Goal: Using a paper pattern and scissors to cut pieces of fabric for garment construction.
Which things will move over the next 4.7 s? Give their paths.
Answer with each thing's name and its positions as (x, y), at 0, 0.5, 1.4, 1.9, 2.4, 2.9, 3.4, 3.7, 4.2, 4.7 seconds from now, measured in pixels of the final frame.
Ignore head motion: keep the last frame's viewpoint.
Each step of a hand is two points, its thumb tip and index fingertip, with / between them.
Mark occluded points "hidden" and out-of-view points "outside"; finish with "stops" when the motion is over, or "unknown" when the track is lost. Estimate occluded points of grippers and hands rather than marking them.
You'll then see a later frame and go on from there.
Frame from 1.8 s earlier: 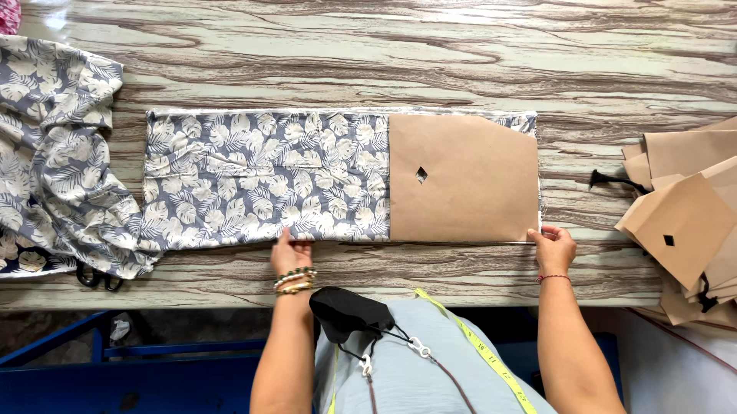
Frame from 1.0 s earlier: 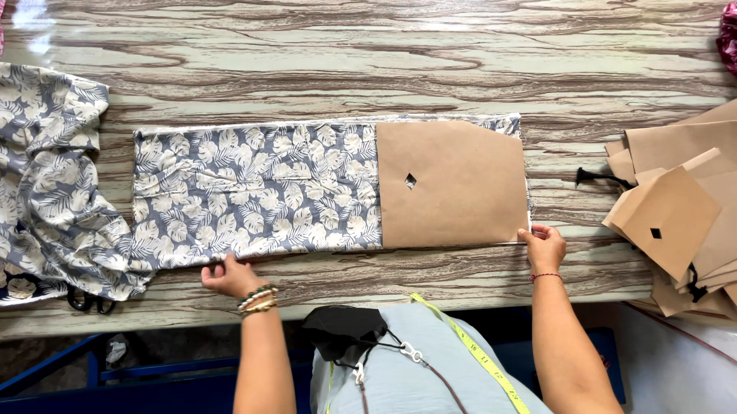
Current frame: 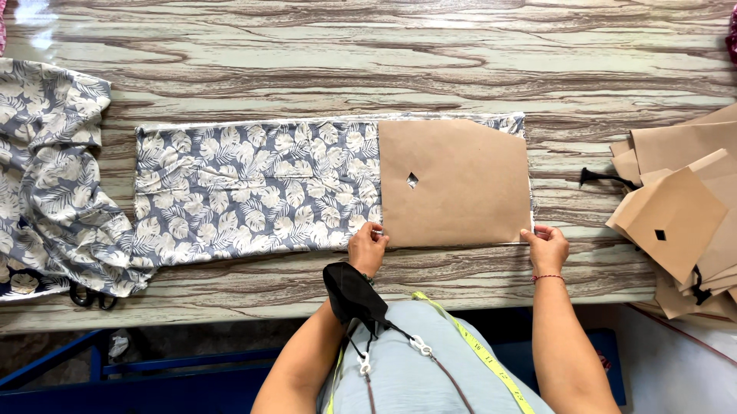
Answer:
left hand: (388, 240)/(382, 234) (387, 242)/(382, 236) (387, 241)/(383, 236) (386, 241)/(382, 236) (386, 238)/(381, 232) (384, 238)/(379, 231) (381, 239)/(377, 226) (385, 238)/(380, 227) (378, 236)/(372, 225) (288, 275)/(286, 267)
right hand: (523, 232)/(537, 229) (522, 233)/(537, 230) (522, 233)/(537, 230) (521, 233)/(536, 230) (520, 231)/(534, 228) (518, 231)/(529, 228) (528, 235)/(536, 233) (542, 281)/(544, 281) (547, 279)/(551, 277) (447, 230)/(446, 225)

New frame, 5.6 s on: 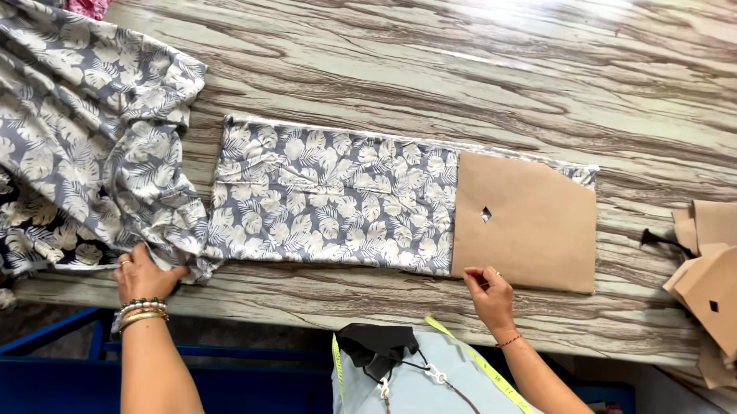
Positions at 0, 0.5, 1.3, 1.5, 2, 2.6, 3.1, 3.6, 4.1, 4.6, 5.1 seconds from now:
black tailor's scissors: hidden (183, 292) (259, 360) (392, 306) (607, 270) (622, 242) (636, 222) stops
left hand: (184, 267)/(139, 246) (186, 272)/(159, 281) (251, 374)/(277, 391) (374, 313)/(384, 328) (536, 301)/(520, 285) (464, 253)/(457, 239) (448, 158)/(453, 153) (447, 151)/(449, 152) stops
right hand: (467, 276)/(466, 274) (451, 269)/(452, 265) (466, 285)/(464, 284) (469, 312)/(461, 297) (578, 262)/(571, 257) (606, 253)/(619, 248) (553, 191)/(555, 181) (494, 158)/(493, 149) (492, 156)/(493, 153) (495, 154)/(495, 152) (500, 155)/(499, 154)

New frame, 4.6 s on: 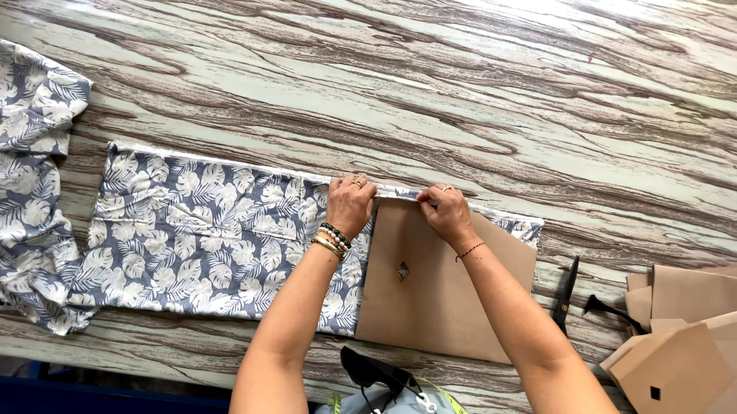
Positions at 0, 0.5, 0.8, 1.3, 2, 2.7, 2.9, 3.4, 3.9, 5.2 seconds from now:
brown paper pattern with diamond hole: (440, 282) (440, 282) (440, 282) (440, 282) (440, 282) (440, 282) (440, 282) (440, 282) (440, 282) (414, 272)
left hand: (371, 195)/(371, 196) (369, 196)/(369, 199) (368, 195)/(370, 196) (370, 194)/(373, 194) (372, 193)/(374, 195) (371, 195)/(372, 195) (369, 197)/(369, 196) (372, 194)/(370, 190) (367, 212)/(365, 199) (335, 299)/(330, 292)
right hand: (422, 202)/(421, 202) (425, 206)/(421, 207) (424, 202)/(417, 199) (425, 203)/(419, 201) (421, 204)/(416, 201) (420, 205)/(416, 199) (420, 205)/(418, 201) (422, 197)/(421, 194) (452, 207)/(452, 199) (528, 248)/(531, 242)

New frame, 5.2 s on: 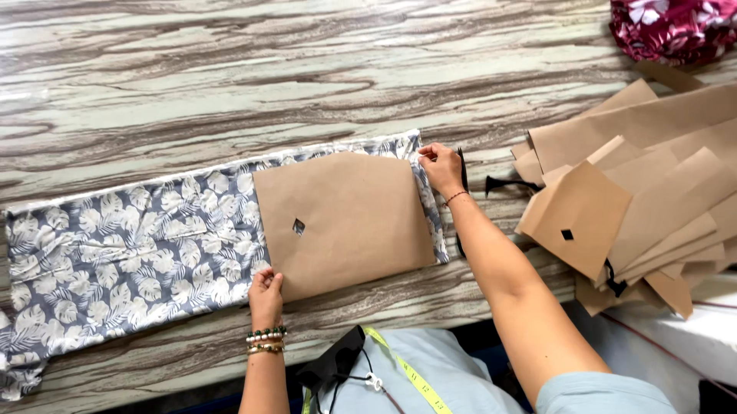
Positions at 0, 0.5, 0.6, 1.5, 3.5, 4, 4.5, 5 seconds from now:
brown paper pattern with diamond hole: (343, 224) (344, 223) (344, 222) (351, 211) stops
left hand: (278, 274)/(273, 270) (279, 277)/(277, 273) (279, 276)/(276, 272) (310, 273)/(278, 252) outside (322, 304)/(310, 284) (353, 297)/(336, 271) (355, 296)/(338, 269)
right hand: (419, 159)/(419, 153) (403, 137)/(411, 134) (403, 139)/(412, 133) (428, 232)/(436, 216) (425, 231)/(430, 216) (427, 226)/(432, 210) (430, 228)/(433, 215) (433, 227)/(434, 216)

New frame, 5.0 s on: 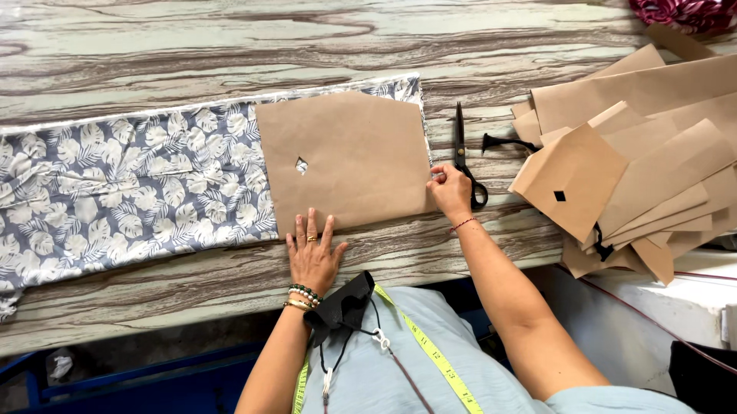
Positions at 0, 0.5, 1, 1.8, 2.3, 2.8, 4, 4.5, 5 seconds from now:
left hand: (346, 245)/(331, 218) (356, 237)/(335, 216) (390, 200)/(372, 175) (388, 201)/(373, 174) (380, 196)/(365, 169) stops
right hand: (429, 185)/(431, 174) (432, 186)/(434, 176) (436, 188)/(439, 178) (380, 115)/(379, 109) (352, 93)/(351, 92) (356, 84)/(355, 85) (325, 88)/(327, 88) (365, 89)/(361, 86) (355, 88)/(355, 81)

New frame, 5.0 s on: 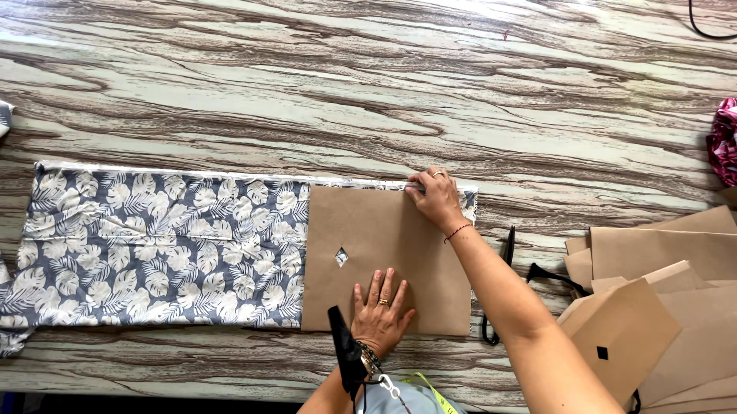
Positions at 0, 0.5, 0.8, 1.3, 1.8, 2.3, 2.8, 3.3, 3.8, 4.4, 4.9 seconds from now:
left hand: (413, 310)/(404, 280) (413, 309)/(405, 279) (413, 308)/(405, 278) (413, 314)/(406, 284) (412, 321)/(407, 292) (324, 324)/(303, 305) (301, 317)/(298, 300) (302, 319)/(299, 304) (305, 315)/(302, 300) (324, 315)/(316, 296) (402, 340)/(373, 287)
right hand: (410, 190)/(411, 182) (413, 194)/(413, 195) (411, 193)/(412, 196) (398, 256)/(398, 244) (435, 324)/(437, 304) (449, 319)/(452, 303) (463, 323)/(464, 312) (460, 324)/(462, 313) (456, 325)/(461, 316) (456, 328)/(460, 319) (467, 344)/(472, 324)

